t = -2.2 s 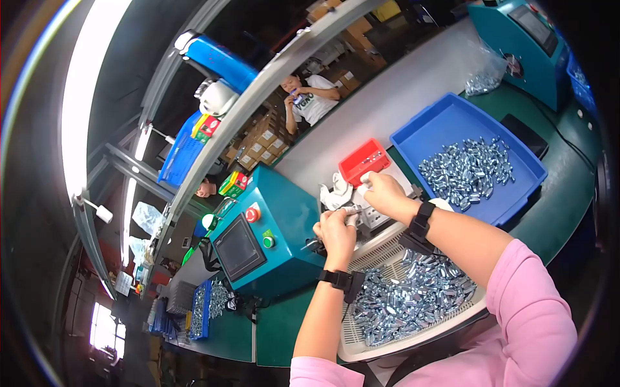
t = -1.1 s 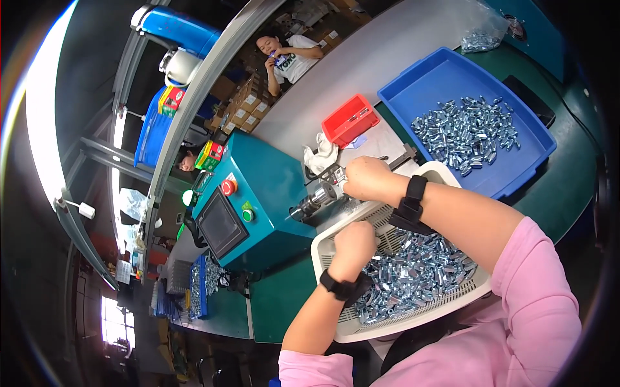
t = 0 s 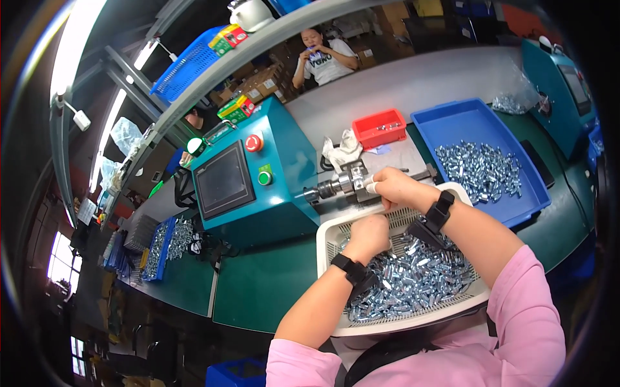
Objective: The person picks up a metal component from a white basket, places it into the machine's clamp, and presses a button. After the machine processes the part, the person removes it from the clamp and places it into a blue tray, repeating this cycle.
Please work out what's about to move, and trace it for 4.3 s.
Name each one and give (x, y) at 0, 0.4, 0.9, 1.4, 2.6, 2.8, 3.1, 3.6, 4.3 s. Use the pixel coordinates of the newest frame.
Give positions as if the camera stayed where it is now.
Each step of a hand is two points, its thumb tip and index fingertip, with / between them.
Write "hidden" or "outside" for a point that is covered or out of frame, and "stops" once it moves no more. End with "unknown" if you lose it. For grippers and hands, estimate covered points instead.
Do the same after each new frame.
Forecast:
sliding metal clamp fixture: (362, 182) (362, 178) (387, 180) (374, 184) (372, 186) (360, 177) (356, 184) (363, 185) (369, 182)
left hand: (383, 238)/(379, 233) (383, 242)/(383, 235) (388, 243)/(388, 236) (390, 245)/(390, 235) (370, 188)/(364, 183) (397, 241)/(396, 232) (393, 246)/(395, 238) (399, 248)/(397, 240) (401, 242)/(400, 233)
right hand: (371, 189)/(373, 196) (371, 181)/(379, 184) (433, 145)/(441, 142) (379, 165)/(385, 163) (380, 168)/(380, 167) (379, 168)/(382, 171) (368, 190)/(368, 189) (378, 188)/(367, 185) (380, 183)/(381, 182)

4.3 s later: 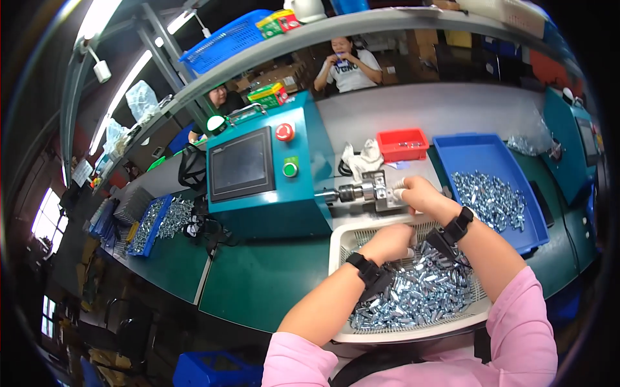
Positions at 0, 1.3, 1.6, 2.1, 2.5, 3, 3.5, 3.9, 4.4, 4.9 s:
sliding metal clamp fixture: (386, 193) (400, 196) (400, 194) (395, 191) (382, 185) (379, 189) (380, 190) (383, 192) (391, 194) (401, 194)
left hand: (408, 255)/(409, 247) (405, 238)/(412, 232) (382, 185)/(381, 179) (376, 187)/(372, 183) (397, 262)/(396, 256) (395, 269)/(395, 266) (400, 262)/(400, 258) (406, 249)/(402, 243) (404, 248)/(403, 239) (399, 246)/(406, 241)
right hand: (399, 195)/(398, 195) (406, 173)/(405, 168) (403, 168)/(401, 161) (400, 171)/(398, 169) (399, 187)/(398, 189) (391, 203)/(388, 208) (391, 203)/(390, 210) (396, 196)/(396, 200) (390, 181)/(401, 176) (441, 162)/(452, 161)

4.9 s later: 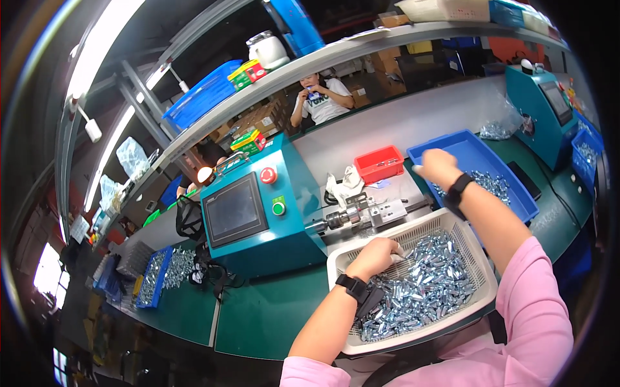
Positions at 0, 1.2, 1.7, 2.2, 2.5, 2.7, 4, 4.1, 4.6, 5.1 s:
sliding metal clamp fixture: (387, 212) (382, 215) (365, 211) (367, 213) (365, 212) (368, 214) (387, 211) (383, 214) stops
left hand: (395, 259)/(401, 253) (371, 218)/(367, 212) (396, 283)/(396, 276) (398, 281)/(393, 279) (399, 274)/(398, 271) (407, 263)/(406, 258) (405, 264)/(403, 257) (404, 266)/(403, 259) (373, 210)/(370, 203) (361, 212)/(358, 208)
right hand: (419, 172)/(430, 169) (383, 196)/(382, 196) (376, 220)/(379, 223) (377, 225)/(379, 232) (377, 223)/(377, 226) (381, 213)/(381, 212) (382, 187)/(391, 182) (377, 196)/(380, 190) (384, 189)/(382, 184) (381, 192)/(379, 191)

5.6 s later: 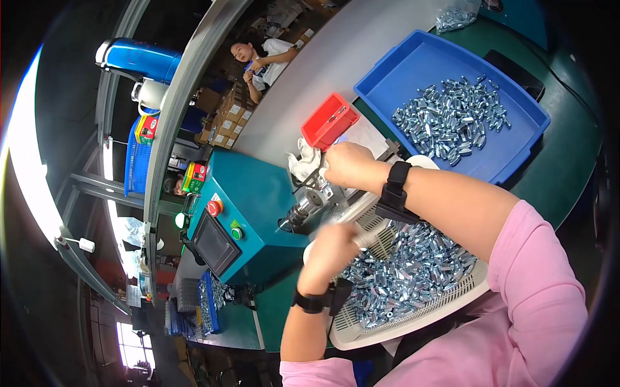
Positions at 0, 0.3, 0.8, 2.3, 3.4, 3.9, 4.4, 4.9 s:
sliding metal clamp fixture: (331, 188) (318, 191) (321, 195) (351, 177) (341, 186) (337, 188) (338, 190) (318, 189)
left hand: (369, 233)/(357, 231) (384, 265)/(376, 258) (375, 253)/(375, 247) (383, 220)/(386, 210) (320, 191)/(319, 184) (317, 195)/(318, 186) (320, 194)/(319, 184) (385, 245)/(381, 239)
right hand: (331, 172)/(336, 170) (330, 198)/(337, 198) (334, 203)/(340, 210) (403, 95)/(414, 88) (328, 162)/(326, 155) (328, 166)/(327, 160) (333, 170)/(334, 165) (337, 195)/(343, 193)

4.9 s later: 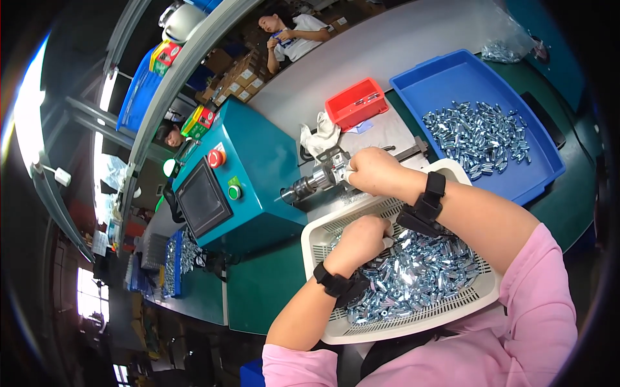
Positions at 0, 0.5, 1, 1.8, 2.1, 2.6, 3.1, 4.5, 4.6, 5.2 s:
sliding metal clamp fixture: (338, 167) (342, 175) (345, 170) (371, 164) (371, 164) (367, 167) (362, 169) (344, 173) (343, 174) (348, 170)
left hand: (388, 242)/(385, 235) (385, 237)/(385, 229) (389, 228)/(392, 219) (392, 222)/(393, 211) (393, 222)/(395, 211) (389, 226)/(391, 216) (340, 170)/(336, 162) (382, 237)/(384, 232) (382, 236)/(385, 231) (389, 228)/(397, 219)
right hand: (356, 178)/(361, 178) (357, 185)/(360, 189) (357, 173)/(358, 171) (366, 126)/(379, 114) (429, 111)/(443, 102) (358, 145)/(366, 146) (356, 137)/(356, 135) (359, 184)/(359, 189) (359, 184)/(359, 189) (365, 169)/(366, 170)

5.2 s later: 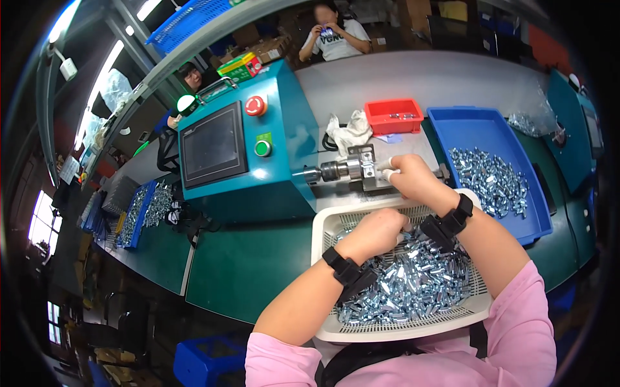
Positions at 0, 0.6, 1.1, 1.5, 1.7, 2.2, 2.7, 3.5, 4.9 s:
sliding metal clamp fixture: (374, 170) (386, 173) (398, 173) (389, 175) (389, 175) (384, 174) (371, 168) (368, 170) (398, 174)
small silver metal component: hidden hidden hidden (407, 227) (401, 212) (369, 160) hidden hidden hidden
left hand: (396, 236)/(404, 230) (399, 231)/(408, 225) (401, 231)/(407, 225) (400, 234)/(405, 227) (396, 215)/(400, 206) (361, 166)/(363, 160) (397, 236)/(395, 229) (392, 244)/(394, 235) (399, 232)/(406, 225)
right hand: (392, 175)/(391, 177) (380, 159)/(396, 155) (447, 144)/(462, 147) (394, 151)/(392, 154) (395, 146)/(392, 148) (387, 147)/(384, 146) (385, 161)/(387, 163) (381, 187)/(379, 193) (463, 151)/(474, 149)

